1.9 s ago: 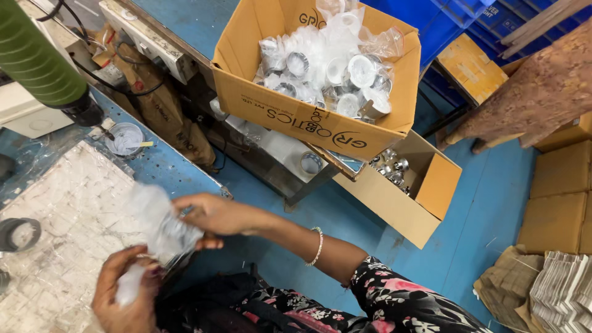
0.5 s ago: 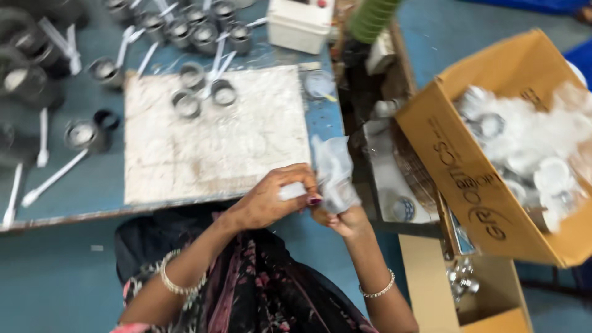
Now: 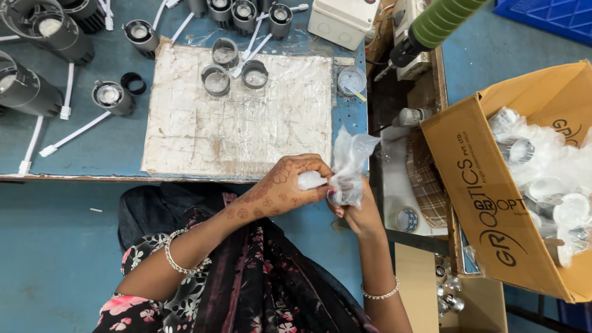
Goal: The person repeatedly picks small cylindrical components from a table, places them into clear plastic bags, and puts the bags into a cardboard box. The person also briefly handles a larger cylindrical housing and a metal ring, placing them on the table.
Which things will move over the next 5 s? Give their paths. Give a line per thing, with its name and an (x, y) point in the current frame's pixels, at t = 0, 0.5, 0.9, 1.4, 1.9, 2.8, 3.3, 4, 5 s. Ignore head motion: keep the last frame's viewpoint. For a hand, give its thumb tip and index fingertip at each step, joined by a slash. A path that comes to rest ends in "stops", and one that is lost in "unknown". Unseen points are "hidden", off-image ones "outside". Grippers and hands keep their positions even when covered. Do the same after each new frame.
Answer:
crumpled wad of clear plastic bags: (311, 180) (309, 212) (277, 173) (269, 160) (232, 139) (74, 164) (280, 156) (334, 183) (273, 167)
small grey metal ring: (345, 191) (346, 210) (306, 163) (293, 162) (287, 138) (279, 77) (274, 38) stops
small clear plastic bag: (350, 164) (348, 180) (292, 142) (286, 136) (275, 121) (137, 133) hidden hidden hidden
left hand: (331, 193)/(329, 182) (314, 226)/(319, 206) (288, 180)/(283, 169) (281, 169)/(275, 157) (249, 138)/(252, 133) (98, 150)/(92, 155) (263, 136)/(280, 115) (356, 177)/(344, 182) (282, 147)/(270, 152)
right hand: (341, 182)/(336, 176) (335, 217)/(341, 202) (317, 164)/(312, 151) (294, 157)/(293, 151) (312, 128)/(315, 122) (224, 49)/(237, 13) (284, 146)/(289, 121) (535, 132)/(570, 107) outside

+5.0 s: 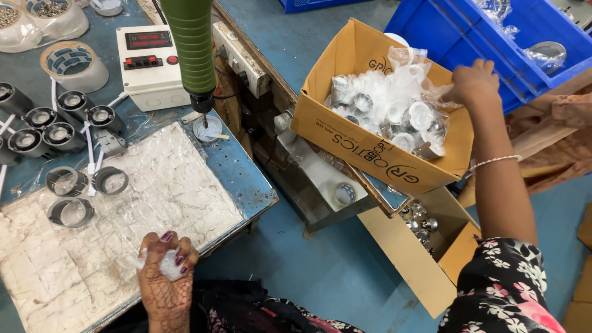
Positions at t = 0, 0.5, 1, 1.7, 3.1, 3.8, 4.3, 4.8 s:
crumpled wad of clear plastic bags: (168, 265) (157, 268) (155, 276) (139, 291) (130, 294) (125, 298) (147, 285) (167, 283)
small grey metal ring: hidden hidden hidden hidden (178, 240) (160, 244) (178, 240) (179, 242)
small clear plastic bag: hidden hidden hidden hidden (165, 256) (153, 243) (168, 235) (170, 231)
left hand: (165, 241)/(158, 253) (154, 246)/(143, 258) (151, 252)/(141, 264) (129, 270)/(121, 283) (138, 275)/(149, 270) (134, 279)/(135, 276) (146, 271)/(158, 266) (150, 276)/(160, 250)
right hand: (439, 99)/(456, 77) (456, 79)/(460, 72) (422, 95)/(419, 96) (369, 116)/(354, 101) (189, 253)/(194, 248) (177, 215)/(183, 198) (181, 243)/(178, 239) (185, 228)/(174, 229)

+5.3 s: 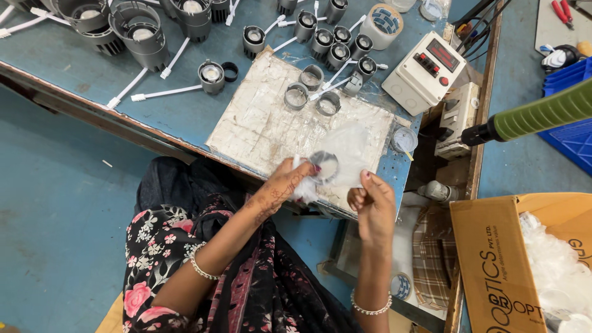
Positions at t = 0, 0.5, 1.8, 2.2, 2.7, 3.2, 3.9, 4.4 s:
crumpled wad of clear plastic bags: (303, 186) (315, 184) (250, 148) (241, 150) (233, 144) (249, 159) (297, 201) (297, 198)
small grey metal ring: (323, 166) (335, 164) (302, 79) (286, 87) stops
small grey metal ring: hidden hidden hidden hidden (534, 231) (588, 240) (325, 208) (328, 195)
small clear plastic bag: (342, 155) (333, 171) (279, 136) hidden hidden hidden hidden hidden
small clear plastic bag: hidden hidden hidden hidden (534, 231) (588, 240) (327, 209) (344, 192)
left hand: (310, 162)/(312, 170) (323, 169)/(327, 176) (263, 143)/(262, 129) (252, 153)/(248, 126) (234, 148)/(241, 128) (265, 148)/(270, 124) (315, 197)/(324, 191) (315, 203)/(318, 191)
right hand: (366, 174)/(364, 192) (333, 183)/(331, 183) (307, 89)/(303, 82) (482, 191)/(479, 178) (522, 229)/(540, 230) (587, 257)/outside (343, 219)/(336, 189) (368, 191)/(370, 177)

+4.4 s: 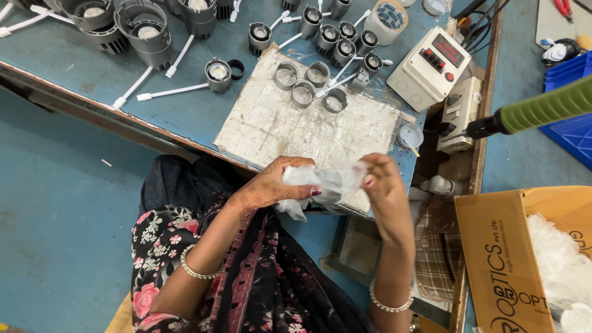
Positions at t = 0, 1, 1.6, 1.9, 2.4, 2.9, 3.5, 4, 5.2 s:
crumpled wad of clear plastic bags: (295, 189) (293, 182) (303, 172) (305, 169) (303, 169) (302, 166) (296, 162) (285, 159) (201, 139)
small grey metal ring: (327, 185) (322, 172) (319, 189) (325, 180) (321, 187) (338, 166) (324, 166) (318, 156) (291, 51)
small clear plastic bag: (342, 181) (347, 165) (336, 162) (332, 155) (323, 157) (331, 155) (325, 154) (322, 146) (214, 104)
left hand: (314, 193)/(316, 181) (312, 181)/(306, 174) (322, 182)/(316, 167) (316, 172)/(312, 161) (319, 173)/(318, 166) (313, 170)/(308, 158) (310, 169)/(308, 166) (289, 147)/(289, 134) (202, 110)/(215, 101)
right hand: (367, 181)/(369, 166) (366, 178)/(372, 159) (338, 173)/(335, 180) (345, 163)/(343, 171) (329, 168)/(327, 170) (354, 153)/(358, 158) (332, 161)/(327, 166) (336, 160)/(339, 157) outside/(586, 220)

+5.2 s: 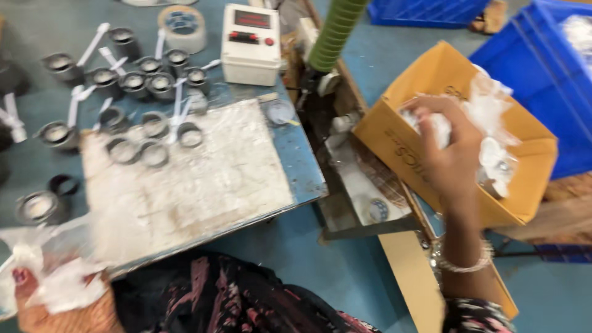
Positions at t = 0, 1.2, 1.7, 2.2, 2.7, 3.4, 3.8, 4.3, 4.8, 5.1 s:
crumpled wad of clear plastic bags: (67, 285) (209, 240) (178, 240) (209, 238) (200, 247) (207, 248) (191, 255) (188, 244) (189, 241) (187, 234)
small grey metal ring: hidden (236, 201) (199, 188) (246, 200) (241, 204) (239, 208) (226, 185) (208, 181) (214, 134) (190, 102)
small clear plastic bag: hidden (232, 215) (200, 193) (221, 197) (219, 210) (212, 204) (213, 200) (188, 208) (190, 202) (192, 195)
left hand: (39, 260)/(50, 239) (222, 214)/(221, 211) (181, 217)/(181, 214) (225, 226)/(208, 219) (206, 231)/(199, 223) (212, 230)/(204, 218) (193, 237)/(192, 230) (187, 230)/(178, 224) (187, 234)/(187, 215) (182, 224)/(181, 217)
right hand: (422, 113)/(413, 113) (251, 217)/(245, 209) (256, 181)/(254, 185) (233, 208)/(233, 204) (224, 209)/(225, 206) (220, 219)/(219, 210) (244, 177)/(247, 174) (205, 211)/(192, 195) (206, 150)/(211, 152) (182, 103)/(193, 107)

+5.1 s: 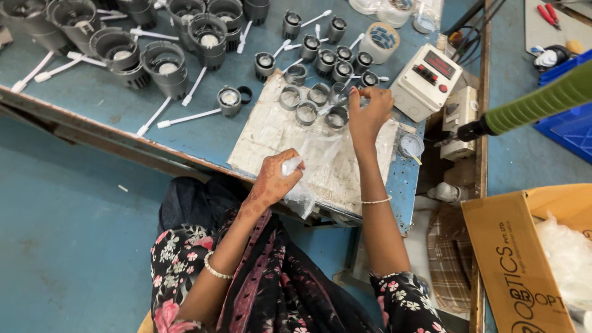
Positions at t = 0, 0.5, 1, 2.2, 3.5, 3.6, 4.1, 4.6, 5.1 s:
crumpled wad of clear plastic bags: (296, 180) (305, 179) (306, 177) (304, 178) (299, 186) (300, 187) (303, 198) (293, 203) (283, 223)
grey ring in clear plastic bag: hidden hidden hidden (535, 241) (351, 177) (350, 176) (323, 172) (318, 180) (319, 208)
left hand: (298, 171)/(300, 166) (318, 175)/(307, 142) (301, 178)/(309, 165) (304, 175)/(312, 165) (319, 170)/(314, 168) (321, 171)/(316, 166) (311, 172)/(308, 159) (310, 182)/(310, 178) (310, 201)/(310, 196)
right hand: (353, 89)/(359, 96) (561, 205)/(565, 208) (515, 246)/(514, 236) (527, 252)/(526, 231) (351, 185)/(358, 169) (353, 186)/(359, 173) (351, 170)/(351, 181) (334, 184)/(336, 186) (334, 217)/(320, 202)

